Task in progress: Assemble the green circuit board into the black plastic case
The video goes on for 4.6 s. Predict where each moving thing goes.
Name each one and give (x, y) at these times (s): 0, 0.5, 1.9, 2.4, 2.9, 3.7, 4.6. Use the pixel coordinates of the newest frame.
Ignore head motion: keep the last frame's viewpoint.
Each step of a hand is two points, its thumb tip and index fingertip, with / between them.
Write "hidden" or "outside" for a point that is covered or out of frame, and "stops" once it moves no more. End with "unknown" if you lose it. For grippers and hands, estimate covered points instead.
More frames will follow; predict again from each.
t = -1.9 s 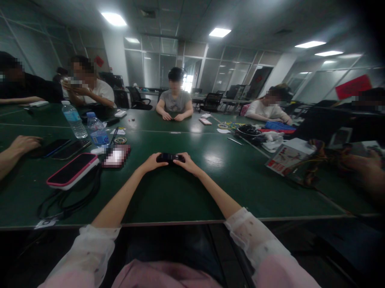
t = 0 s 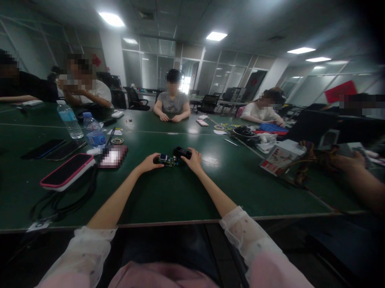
black plastic case: (183, 153) (182, 153) (170, 157) (168, 160) stops
right hand: (183, 157)/(188, 149) (183, 157)/(188, 149) (173, 162)/(174, 152) (172, 168)/(172, 157) stops

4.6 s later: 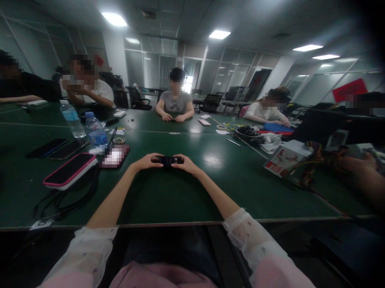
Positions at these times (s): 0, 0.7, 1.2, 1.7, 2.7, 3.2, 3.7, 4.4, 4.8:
black plastic case: (169, 160) (169, 158) (172, 156) (177, 155) (184, 153) (184, 153) (184, 152) (172, 153) (169, 159)

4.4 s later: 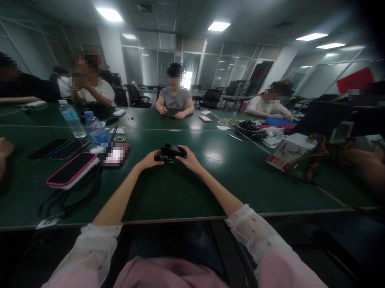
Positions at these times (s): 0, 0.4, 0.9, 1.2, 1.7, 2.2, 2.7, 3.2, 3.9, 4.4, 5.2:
black plastic case: (174, 150) (171, 156) (171, 156) (171, 156) (175, 150) (193, 146) (193, 148) (193, 148) (193, 147) (175, 151) (173, 155)
right hand: (177, 157)/(178, 146) (175, 164)/(175, 151) (175, 163)/(176, 151) (176, 162)/(176, 152) (178, 155)/(180, 147) (195, 150)/(200, 144) (196, 146)/(209, 139) (192, 149)/(206, 139) (194, 152)/(199, 145) (179, 157)/(180, 147) (177, 162)/(178, 151)

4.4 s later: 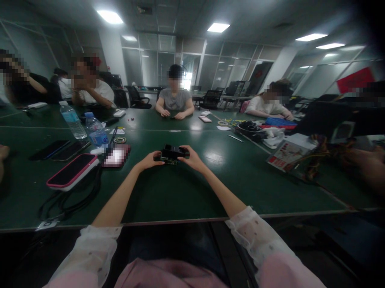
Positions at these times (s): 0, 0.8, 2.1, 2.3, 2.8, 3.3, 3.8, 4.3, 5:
black plastic case: (175, 151) (173, 155) (172, 156) (172, 156) (176, 150) (196, 146) (193, 148) (194, 148) (188, 144)
right hand: (179, 158)/(180, 147) (177, 162)/(178, 152) (176, 163)/(177, 153) (176, 163)/(177, 153) (180, 155)/(182, 147) (197, 150)/(203, 144) (201, 144)/(208, 139) (207, 146)/(205, 138) (190, 149)/(194, 142)

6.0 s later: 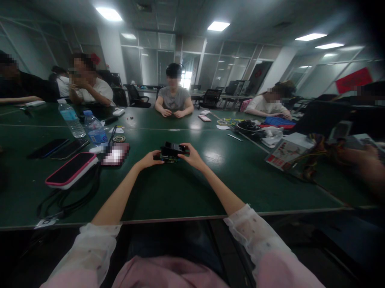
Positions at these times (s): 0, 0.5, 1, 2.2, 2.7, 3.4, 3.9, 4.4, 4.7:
black plastic case: (175, 149) (170, 155) (171, 155) (171, 155) (172, 154) (177, 147) (193, 145) stops
right hand: (179, 155)/(180, 146) (176, 164)/(176, 151) (176, 162)/(177, 152) (176, 161)/(177, 151) (176, 161)/(177, 151) (181, 153)/(183, 145) (194, 149)/(200, 144) stops

